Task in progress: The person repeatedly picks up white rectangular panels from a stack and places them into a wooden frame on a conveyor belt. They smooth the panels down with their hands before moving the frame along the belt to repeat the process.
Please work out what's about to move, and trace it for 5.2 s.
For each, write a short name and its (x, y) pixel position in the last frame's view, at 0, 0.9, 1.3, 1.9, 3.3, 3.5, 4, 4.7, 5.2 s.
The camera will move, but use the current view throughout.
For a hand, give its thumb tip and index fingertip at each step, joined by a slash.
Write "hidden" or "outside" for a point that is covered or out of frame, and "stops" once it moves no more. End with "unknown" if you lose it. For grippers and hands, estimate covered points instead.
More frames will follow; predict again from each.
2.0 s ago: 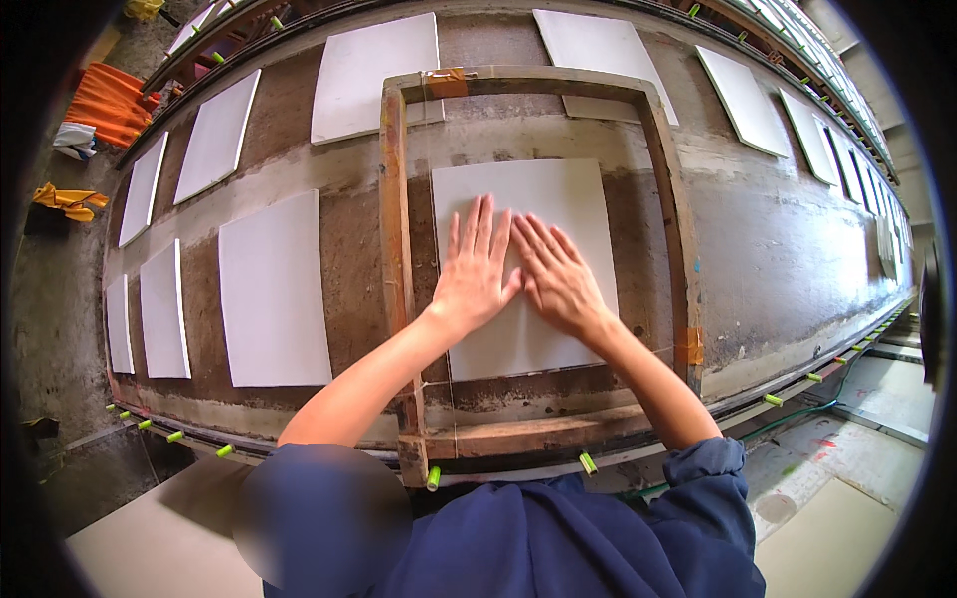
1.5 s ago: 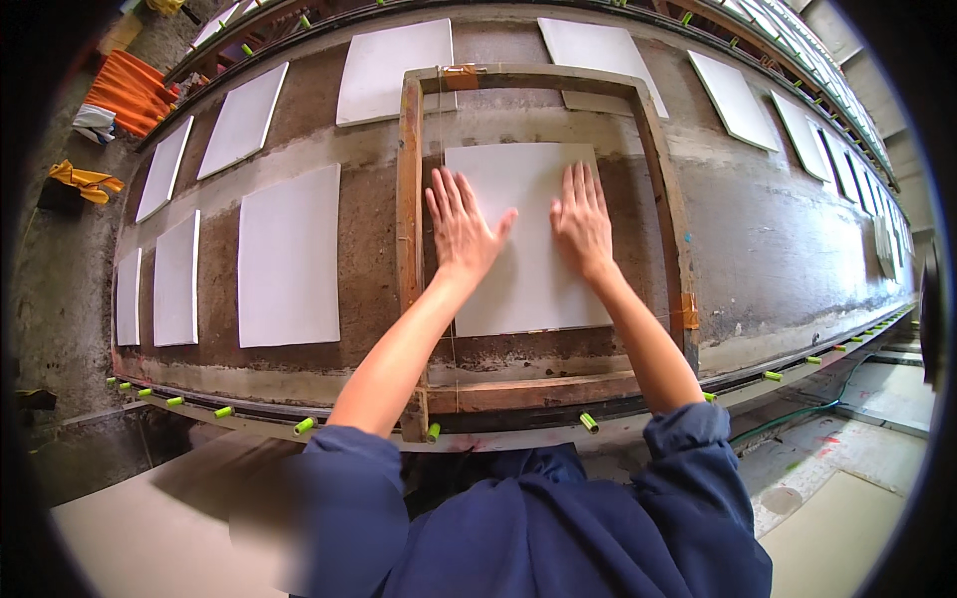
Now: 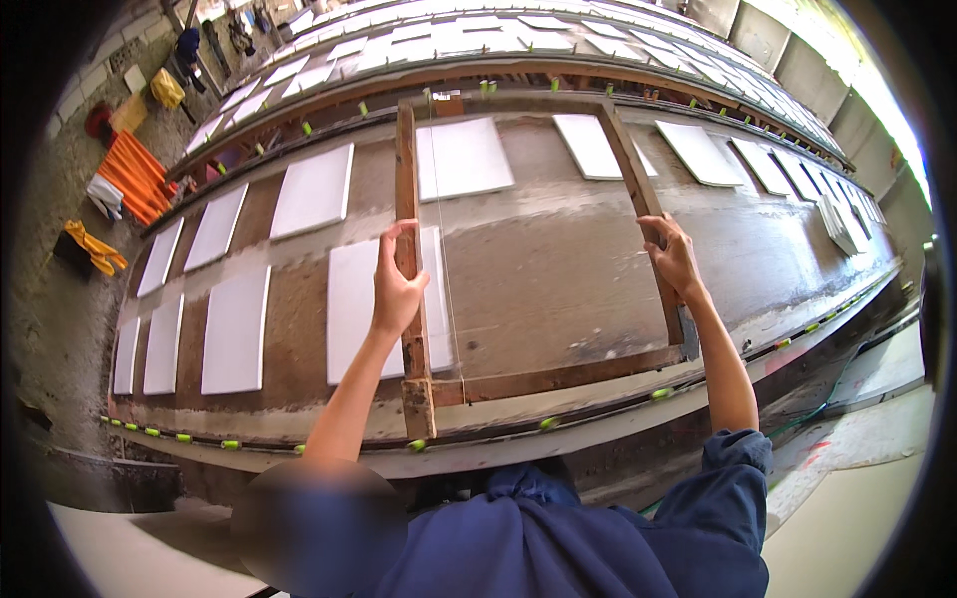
wooden frame: (538, 247) (596, 275) (596, 278) (574, 259) stops
left hand: (423, 275)/(414, 225) (505, 307)/(504, 277) (497, 317)/(502, 295) (558, 307)/(529, 262) (770, 325)/(771, 316) (768, 324)/(768, 317) (795, 293)/(794, 290) (838, 240)/(835, 235) (844, 233)/(833, 223)
right hand: (647, 246)/(641, 221) (674, 279)/(671, 274) (672, 283)/(669, 281) (675, 288)/(662, 260) (787, 331)/(785, 322) (789, 322)/(786, 314) (832, 296)/(831, 290) (851, 253)/(845, 258) (853, 255)/(851, 253)

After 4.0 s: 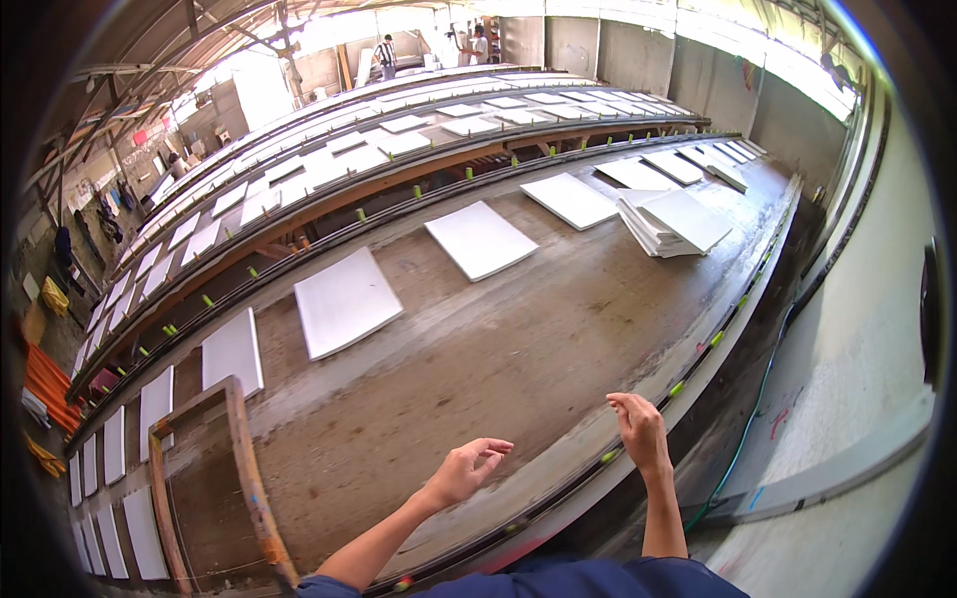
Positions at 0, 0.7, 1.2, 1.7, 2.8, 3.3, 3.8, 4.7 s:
white rectangular panel: (683, 218) (689, 221) (690, 214) (632, 219) (290, 415) (256, 430) (214, 494) (214, 516)
left hand: (501, 459)/(508, 447) (656, 261)/(653, 252) (666, 241)/(645, 234) (575, 244)/(551, 229) (253, 475)/(233, 452) (186, 484)/(195, 463) (169, 522)/(169, 514) (197, 530)/(195, 531)
right hand: (621, 407)/(615, 397) (698, 255)/(695, 264) (702, 257)/(699, 254) (682, 289)/(673, 277) (367, 403)/(366, 378) (308, 417)/(307, 393) (239, 483)/(241, 465) (249, 497)/(253, 482)

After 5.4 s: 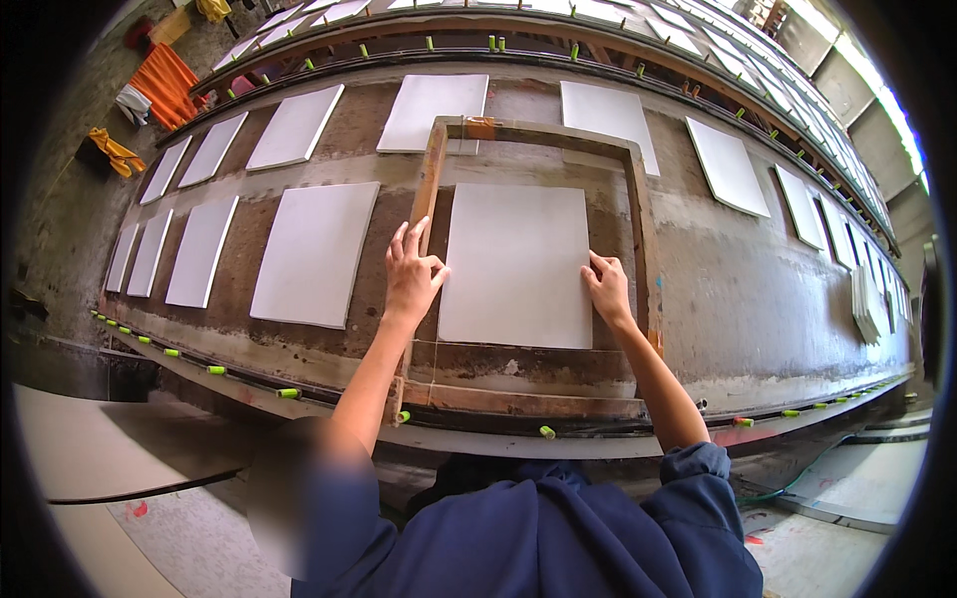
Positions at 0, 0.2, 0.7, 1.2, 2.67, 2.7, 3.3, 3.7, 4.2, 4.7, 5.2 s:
wooden frame: (531, 266) (531, 266) (531, 266) (531, 266) (686, 222) (696, 224) (720, 294) (722, 291) (783, 236) stops
left hand: (445, 274)/(438, 274) (445, 273)/(436, 275) (500, 309)/(493, 257) (503, 206)/(469, 171) (562, 197)/(567, 124) (578, 201)/(584, 130) (625, 289)/(635, 239) (623, 297)/(640, 259) (685, 301)/(680, 247) (828, 318)/(828, 283) (854, 305)/(851, 301)
right hand: (582, 268)/(589, 250) (579, 272)/(589, 253) (524, 316)/(520, 271) (550, 203)/(562, 177) (764, 245)/(796, 205) (770, 249)/(801, 210) (756, 303)/(773, 268) (756, 304)/(775, 270) (753, 303)/(774, 273) (854, 344)/(853, 339) (861, 323)/(863, 321)

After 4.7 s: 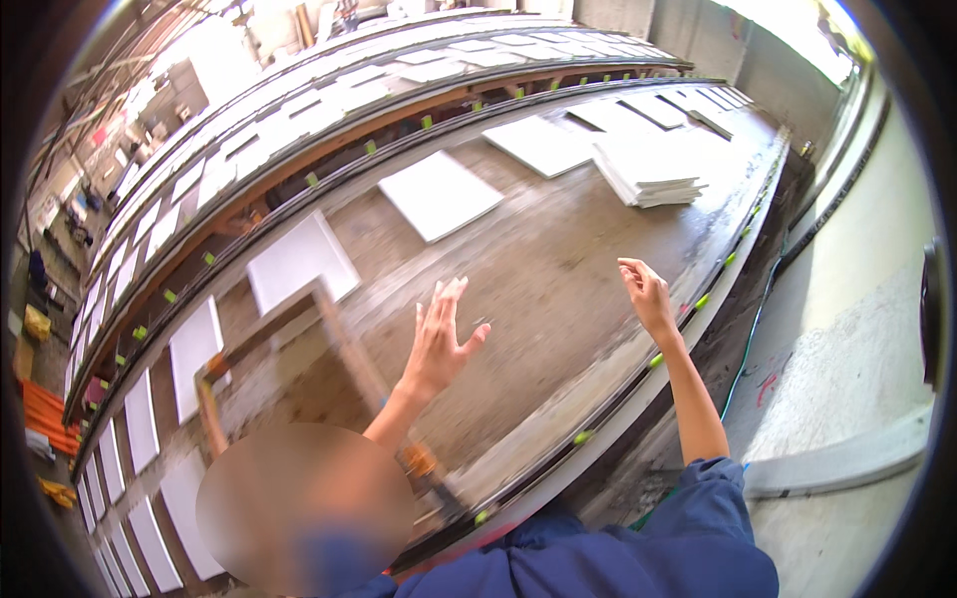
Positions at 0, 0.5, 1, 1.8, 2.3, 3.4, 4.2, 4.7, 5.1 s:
white rectangular panel: (648, 160) (648, 160) (644, 162) (580, 139) (338, 284) (296, 465) stops
left hand: (489, 330)/(460, 282) (610, 204)/(606, 200) (624, 184)/(605, 186) (543, 177)/(525, 177) (295, 361)/(268, 323) (272, 493)/(265, 484) (274, 494)/(271, 489) (302, 497)/(272, 481) (314, 485)/(283, 457)
right hand: (622, 271)/(619, 262) (649, 203)/(653, 195) (638, 190)/(654, 179) (617, 188)/(648, 154) (413, 302)/(433, 231) (345, 441)/(335, 401) (341, 442)/(330, 402) (343, 442)/(326, 409) (325, 494)/(301, 466)

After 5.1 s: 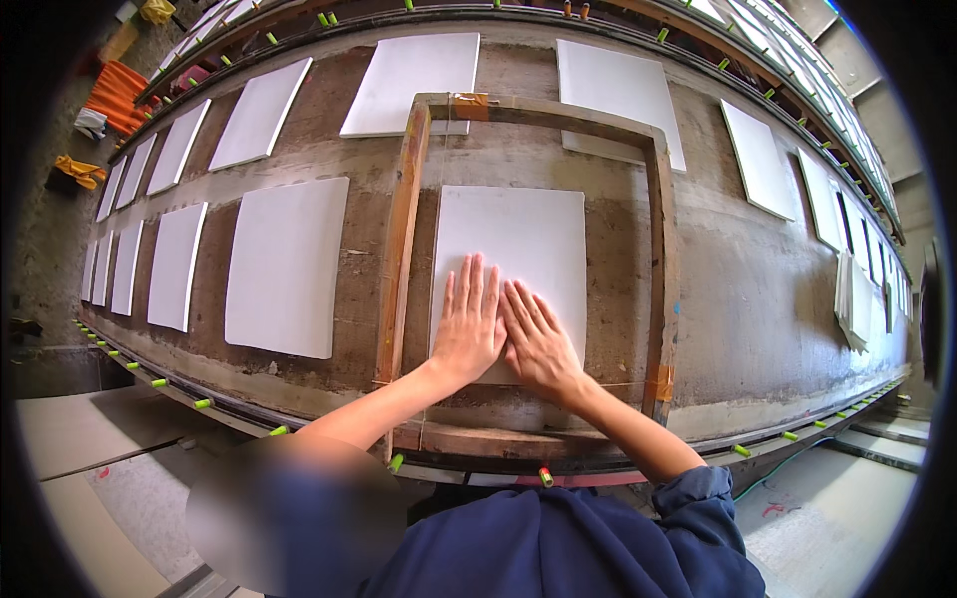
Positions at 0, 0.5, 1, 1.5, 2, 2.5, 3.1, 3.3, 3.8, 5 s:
wooden frame: (531, 272) (531, 272) (531, 272) (534, 270) (645, 252) (729, 294) stops
left hand: (500, 315)/(491, 264) (499, 233)/(468, 186) (527, 374)/(524, 303) (401, 286)/(366, 225) (498, 242)/(475, 144) (646, 290)/(668, 238) (639, 307)/(660, 271) (638, 309)/(650, 269) (772, 348)/(788, 318) (843, 321)/(831, 297)
right hand: (511, 336)/(508, 288) (549, 227)/(563, 191) (530, 349)/(545, 299) (648, 301)/(671, 251) (753, 287)/(783, 236) (778, 316)/(798, 281) (774, 318)/(797, 285) (769, 317)/(797, 288) (811, 350)/(818, 330) (853, 329)/(854, 335)

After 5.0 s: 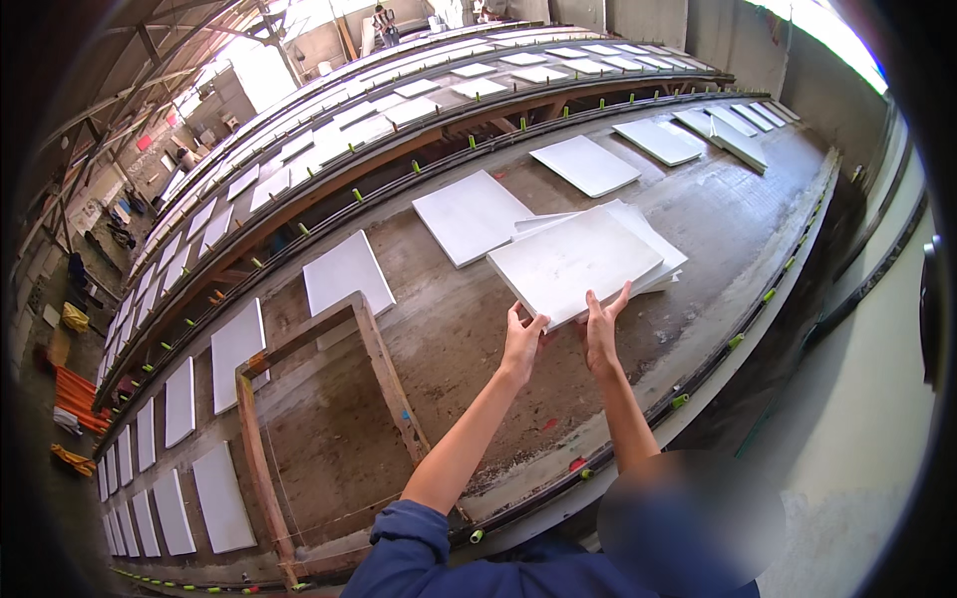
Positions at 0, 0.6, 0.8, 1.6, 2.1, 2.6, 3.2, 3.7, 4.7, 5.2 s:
white rectangular panel: (574, 265) (592, 263) (577, 240) (330, 391) (317, 442) (315, 452) (310, 455) (312, 457) (297, 456) (297, 456)
left hand: (550, 313)/(527, 301) (566, 304)/(551, 299) (547, 289)/(532, 283) (268, 424)/(263, 413) (290, 456)/(283, 444) (298, 459)/(291, 452) (300, 462)/(293, 456) (300, 464)/(293, 456) (320, 407)/(290, 387) (350, 494)/(325, 456)
right hand: (594, 293)/(629, 283) (616, 313)/(647, 294) (622, 304)/(659, 291) (380, 400)/(391, 358) (360, 440)/(359, 403) (371, 447)/(368, 409) (368, 447)/(367, 411) (376, 448)/(374, 412) (322, 408)/(315, 381) (346, 471)/(338, 440)

